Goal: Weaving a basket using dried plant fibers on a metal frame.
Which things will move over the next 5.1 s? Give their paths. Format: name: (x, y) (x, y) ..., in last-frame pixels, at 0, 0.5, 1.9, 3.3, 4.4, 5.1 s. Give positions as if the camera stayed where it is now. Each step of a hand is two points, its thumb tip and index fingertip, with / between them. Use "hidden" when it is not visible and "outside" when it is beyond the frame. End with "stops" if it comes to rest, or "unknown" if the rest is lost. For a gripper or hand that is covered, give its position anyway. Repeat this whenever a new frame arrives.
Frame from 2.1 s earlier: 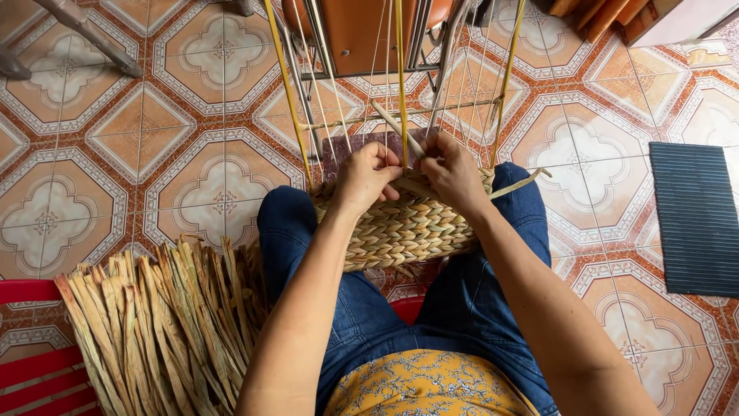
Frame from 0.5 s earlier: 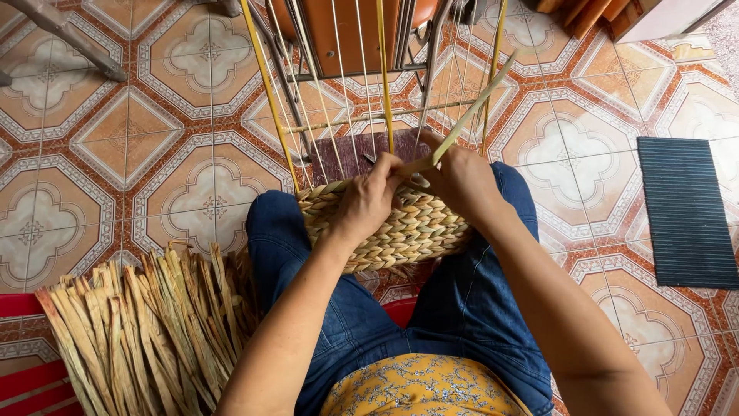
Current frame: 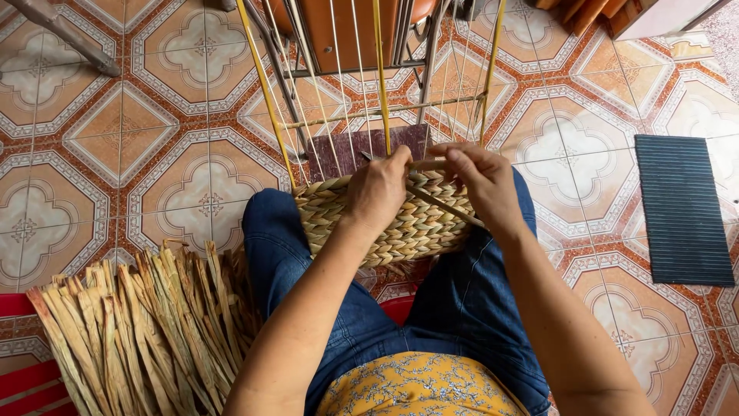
short dried fiber strand: (445, 206) (444, 201) (440, 179) (459, 196) hidden hidden
greenish dried fiber strand: (430, 165) (440, 172) (451, 168) (532, 133) (564, 214) (573, 222)
left hand: (402, 161)/(401, 164) (406, 156)/(407, 156) (417, 163)/(420, 158) (428, 162)/(432, 165) (442, 160)/(441, 158) (457, 154)/(453, 157)
right hand: (459, 153)/(439, 151) (453, 176)/(475, 175) (456, 174)/(480, 172) (475, 158)/(479, 137) (456, 161)/(456, 152) (466, 162)/(481, 156)

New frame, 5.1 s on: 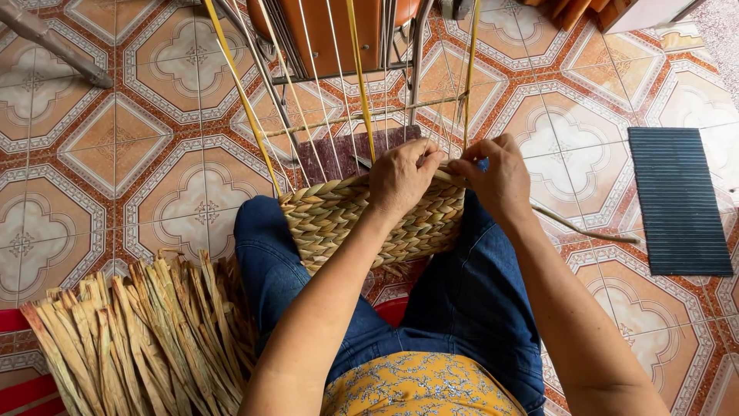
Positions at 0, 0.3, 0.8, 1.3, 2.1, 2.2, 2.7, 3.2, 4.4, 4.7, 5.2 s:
woven basket on wire frame: (375, 220) (380, 215) (376, 218) (379, 220) (370, 217) (369, 220) (369, 218) (360, 217) (368, 219) stops
greenish dried fiber strand: (560, 220) (544, 226) (537, 228) (539, 233) (529, 212) (524, 213) (515, 213) (505, 215) (575, 228) (586, 257) (588, 171)
long tan dried fiber strand: hidden hidden hidden (194, 327) (339, 237) (335, 241) (342, 241) (334, 240) (557, 196) (594, 177) (464, 167)
left hand: (442, 155)/(439, 158) (356, 176)/(355, 157) (215, 301)/(205, 305) (182, 294)/(177, 294) (564, 333)/(575, 299) (614, 386)/(628, 336) (532, 390)/(540, 337) unknown
right hand: (453, 163)/(467, 156) (456, 166)/(470, 167) (461, 161)/(468, 162) (463, 163)/(471, 165) (448, 180)/(442, 178) (444, 178)/(438, 176) (460, 157)/(451, 155) (453, 156)/(445, 155) (452, 161)/(449, 148) (429, 172)/(438, 163) (464, 173)/(466, 168)

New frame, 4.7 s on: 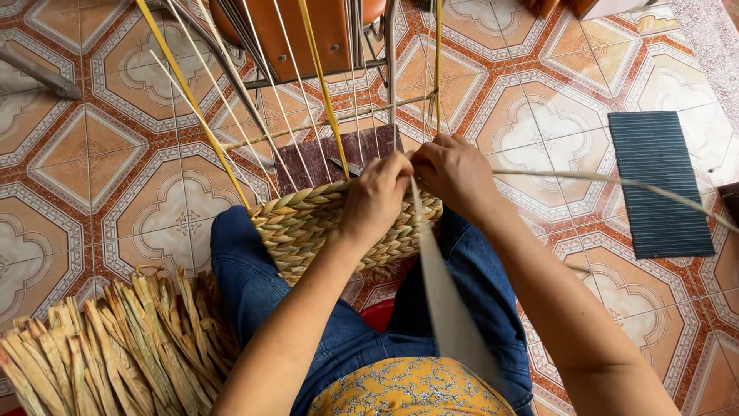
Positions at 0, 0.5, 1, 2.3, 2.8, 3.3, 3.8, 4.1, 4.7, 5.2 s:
greenish dried fiber strand: (572, 266) (569, 178) (453, 92) (554, 164) (539, 185) (541, 167) (475, 176) (493, 187) (521, 185) (568, 185)
long tan dried fiber strand: (577, 176) (446, 170) (537, 227) (568, 179) (527, 83) (333, 109) (469, 105) (522, 153) (578, 67) (435, 68)
left hand: (411, 175)/(406, 174) (428, 169)/(429, 163) (419, 155)/(418, 154) (439, 163)/(430, 165) (433, 142)/(427, 151) (430, 149)/(431, 147) (402, 143)/(403, 137) (414, 163)/(410, 158) (454, 160)/(450, 166) (449, 151)/(456, 144)
right hand: (410, 177)/(419, 167) (446, 177)/(448, 171) (439, 159)/(440, 156) (465, 156)/(471, 156) (448, 134)/(448, 118) (469, 139)/(458, 129) (498, 124)/(492, 122) (580, 131)/(553, 133) (601, 89)/(575, 66) (462, 167)/(464, 146)

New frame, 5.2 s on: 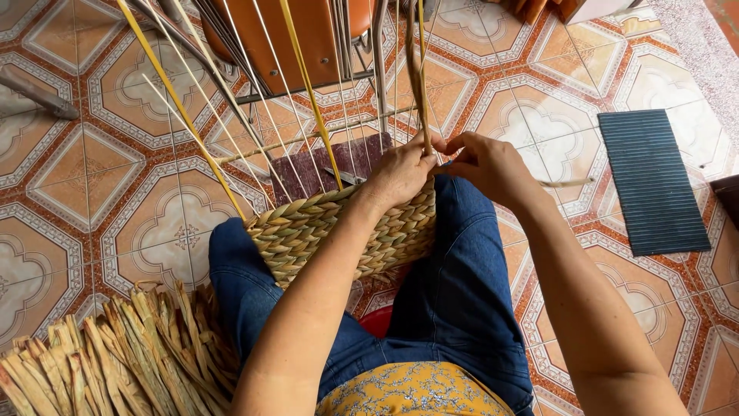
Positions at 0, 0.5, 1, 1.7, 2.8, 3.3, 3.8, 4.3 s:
greenish dried fiber strand: (548, 184) (374, 121) (390, 113) hidden (397, 230) (378, 179) (358, 126) (339, 152)
long tan dried fiber strand: (416, 75) (576, 117) (524, 136) (500, 120) (311, 111) (253, 197) (239, 192) (240, 196)
left hand: (434, 155)/(441, 148) (418, 155)/(421, 146) (419, 164)/(406, 168) (405, 204)/(414, 205) (372, 166)/(354, 141) (391, 205)/(376, 170) (396, 163)/(383, 161) (393, 186)/(383, 163)
right hand: (447, 170)/(449, 149) (428, 157)/(423, 153) (429, 169)/(421, 157) (416, 159)/(409, 148) (411, 155)/(404, 152) (423, 142)/(418, 135) (399, 158)/(400, 152) (395, 165)/(387, 156)

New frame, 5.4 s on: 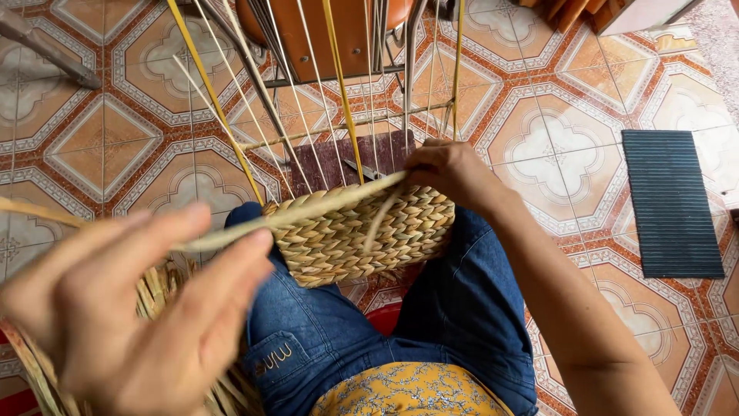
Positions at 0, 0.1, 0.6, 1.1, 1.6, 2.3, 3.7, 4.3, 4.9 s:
greenish dried fiber strand: (381, 214) (374, 206) (381, 207) (388, 208) (383, 173) (361, 164) hidden hidden hidden
long tan dried fiber strand: (266, 222) (261, 165) (390, 68) (282, 207) (283, 223) (284, 255) (301, 249) (280, 261) (280, 264)
long yellowish dried fiber strand: hidden hidden hidden hidden hidden hidden (106, 324) (285, 228) (284, 223)
left hand: (269, 269)/(272, 240) (368, 293)/(354, 268) (406, 130)/(406, 146) (387, 187)/(373, 180) (390, 178)/(377, 171) (377, 178)/(369, 164) (46, 251)/(50, 243) (393, 178)/(390, 173) (396, 175)/(387, 174)
right hand: (408, 176)/(404, 165) (408, 169)/(408, 163) (417, 157)/(417, 157) (409, 159)/(409, 154) (398, 175)/(394, 161) (396, 168)/(392, 162) (393, 163)/(398, 159) (415, 176)/(416, 171) (406, 190)/(411, 185)

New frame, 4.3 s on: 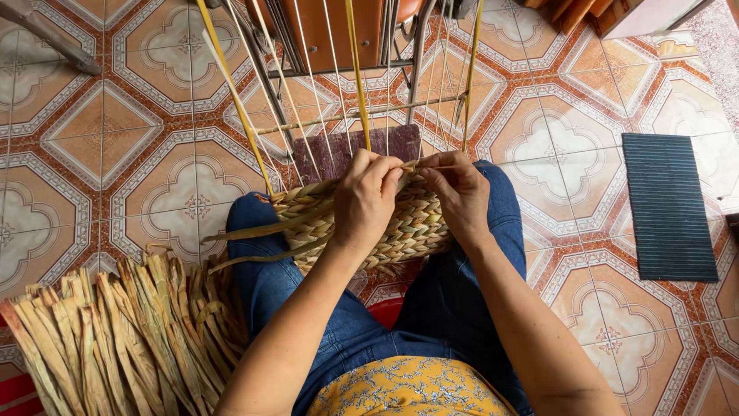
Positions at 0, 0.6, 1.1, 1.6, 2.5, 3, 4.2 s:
long tan dried fiber strand: (289, 253) (288, 257) (276, 239) (269, 249) (262, 287) (246, 239) (263, 277)
long yellowish dried fiber strand: (294, 221) (293, 215) (288, 232) (295, 115) (285, 207) (287, 164) (461, 100)
left hand: (404, 173)/(401, 168) (405, 171)/(397, 169) (370, 186)/(374, 167) (386, 178)/(378, 163) (385, 202)/(367, 171) (387, 175)/(370, 168) (359, 171)/(348, 167)
right hand: (426, 172)/(427, 166) (417, 186)/(422, 180) (412, 144)/(413, 138) (392, 163)/(394, 156) (390, 156)/(395, 147) (376, 167)/(383, 156) (379, 168)/(377, 150)

